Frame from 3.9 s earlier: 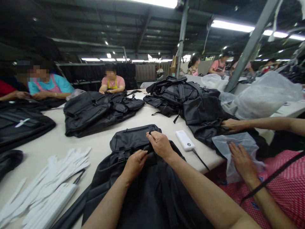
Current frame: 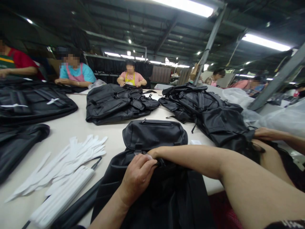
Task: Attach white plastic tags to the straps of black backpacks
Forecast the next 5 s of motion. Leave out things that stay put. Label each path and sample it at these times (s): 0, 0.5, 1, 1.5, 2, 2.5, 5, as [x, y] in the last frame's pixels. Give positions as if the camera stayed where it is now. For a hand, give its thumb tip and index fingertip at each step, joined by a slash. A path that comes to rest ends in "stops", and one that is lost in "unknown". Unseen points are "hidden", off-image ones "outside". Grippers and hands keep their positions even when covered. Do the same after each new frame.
black backpack with buckled top flap: [155, 179] [156, 181] [157, 180] [162, 180] [156, 184] [153, 186] [151, 180]
left hand: [153, 167]/[158, 162] [155, 167]/[159, 166] [158, 163]/[159, 163] [159, 154]/[160, 153] [134, 150]/[136, 149] [138, 154]/[139, 155] [134, 145]/[134, 148]

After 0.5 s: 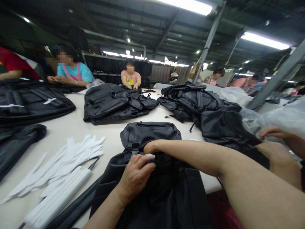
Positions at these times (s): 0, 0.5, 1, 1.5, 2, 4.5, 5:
black backpack with buckled top flap: [152, 181] [154, 179] [159, 179] [153, 184] [150, 185] [149, 180] [148, 176]
left hand: [152, 167]/[156, 166] [155, 162]/[156, 163] [156, 153]/[157, 152] [131, 150]/[133, 149] [136, 153]/[137, 155] [131, 145]/[132, 147] [133, 148]/[136, 147]
right hand: [138, 156]/[141, 157] [149, 153]/[148, 156] [155, 141]/[155, 147] [152, 149]/[148, 148] [147, 154]/[149, 153] unknown

